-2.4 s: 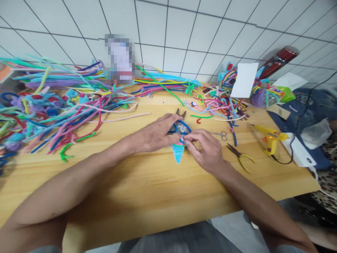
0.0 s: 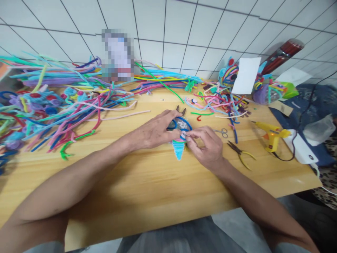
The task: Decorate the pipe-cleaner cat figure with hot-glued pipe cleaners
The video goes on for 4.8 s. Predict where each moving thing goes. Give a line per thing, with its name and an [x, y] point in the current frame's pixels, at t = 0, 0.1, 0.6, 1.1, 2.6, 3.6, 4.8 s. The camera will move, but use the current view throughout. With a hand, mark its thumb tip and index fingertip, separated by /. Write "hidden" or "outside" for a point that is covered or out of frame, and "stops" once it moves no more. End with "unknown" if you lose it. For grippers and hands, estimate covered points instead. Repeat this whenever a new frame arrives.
left hand: [182, 134]/[184, 122] [182, 133]/[184, 121] [183, 132]/[184, 122] [181, 130]/[183, 119] [183, 124]/[180, 118] [182, 125]/[179, 116] [184, 123]/[180, 116]
right hand: [189, 137]/[184, 135] [190, 136]/[186, 135] [191, 136]/[184, 134] [187, 138]/[185, 134] [192, 135]/[187, 130] [192, 133]/[185, 132] [188, 138]/[186, 128]

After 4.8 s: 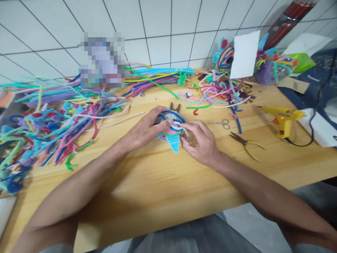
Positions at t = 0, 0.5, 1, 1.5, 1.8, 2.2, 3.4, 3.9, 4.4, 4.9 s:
left hand: [174, 121]/[172, 114] [173, 123]/[173, 112] [173, 123]/[173, 112] [173, 124]/[172, 113] [174, 125]/[174, 114] [173, 124]/[173, 113] [173, 122]/[174, 113] [171, 122]/[174, 109] [172, 121]/[173, 112] [160, 105]/[161, 113]
right hand: [183, 135]/[178, 125] [188, 133]/[178, 126] [182, 139]/[177, 125] [180, 140]/[176, 126] [180, 140]/[176, 126] [180, 141]/[177, 125] [180, 141]/[171, 128] stops

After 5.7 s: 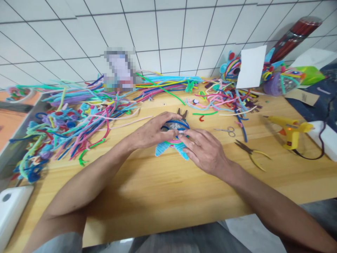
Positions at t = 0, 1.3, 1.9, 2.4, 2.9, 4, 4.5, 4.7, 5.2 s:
multicolored pipe-cleaner cat figure with blue ears: [175, 134] [176, 136] [177, 138] [177, 139] [177, 138] [181, 141] stops
short pale pink pipe-cleaner piece: [181, 134] [183, 138] [184, 140] [183, 140] [183, 140] [187, 142] stops
left hand: [179, 133]/[183, 121] [182, 137]/[185, 127] [183, 140]/[187, 128] [183, 146]/[186, 128] [182, 146]/[183, 127] [187, 145]/[187, 130] [186, 147]/[188, 131] [185, 146]/[189, 132] [186, 144]/[189, 131]
right hand: [184, 147]/[177, 137] [194, 137]/[183, 136] [194, 137]/[183, 136] [194, 138]/[182, 137] [194, 138]/[183, 137] [196, 137]/[189, 141] [196, 139]/[187, 141] stops

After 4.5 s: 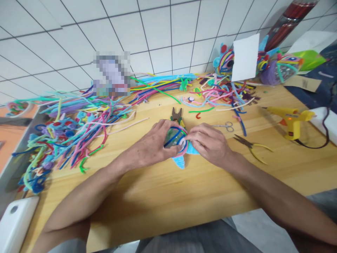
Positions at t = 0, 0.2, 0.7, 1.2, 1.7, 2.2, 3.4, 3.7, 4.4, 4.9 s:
short pale pink pipe-cleaner piece: [183, 143] [183, 143] [182, 144] [182, 144] [182, 145] [182, 145] [182, 144] [181, 145] [180, 149] [178, 151]
right hand: [191, 138]/[183, 141] [191, 137]/[183, 141] [191, 138]/[181, 141] [190, 137]/[182, 141] [190, 138]/[182, 142] [189, 138]/[182, 142] [189, 140]/[183, 142] [189, 139]/[183, 144] [186, 143]/[180, 147] [184, 144]/[177, 146]

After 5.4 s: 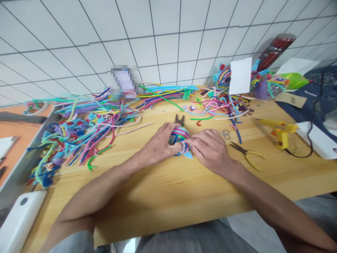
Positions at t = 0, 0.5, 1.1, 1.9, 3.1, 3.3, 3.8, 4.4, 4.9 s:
multicolored pipe-cleaner cat figure with blue ears: [179, 141] [179, 135] stops
short pale pink pipe-cleaner piece: [183, 146] [181, 141] [182, 139] [182, 139] [182, 137] [182, 138] [183, 137] [184, 137] hidden
left hand: [181, 144]/[182, 128] [182, 139]/[178, 124] [181, 136]/[175, 124] [180, 135]/[174, 126] [182, 134]/[175, 126] [182, 134]/[175, 125] [182, 134]/[178, 124] [181, 135]/[178, 127] [184, 140]/[182, 128]
right hand: [190, 143]/[184, 144] [188, 146]/[181, 143] [187, 145]/[181, 142] [187, 145]/[182, 141] [189, 145]/[179, 139] [188, 145]/[180, 139] [189, 145]/[181, 142] [192, 141]/[186, 142] [191, 143]/[184, 144]

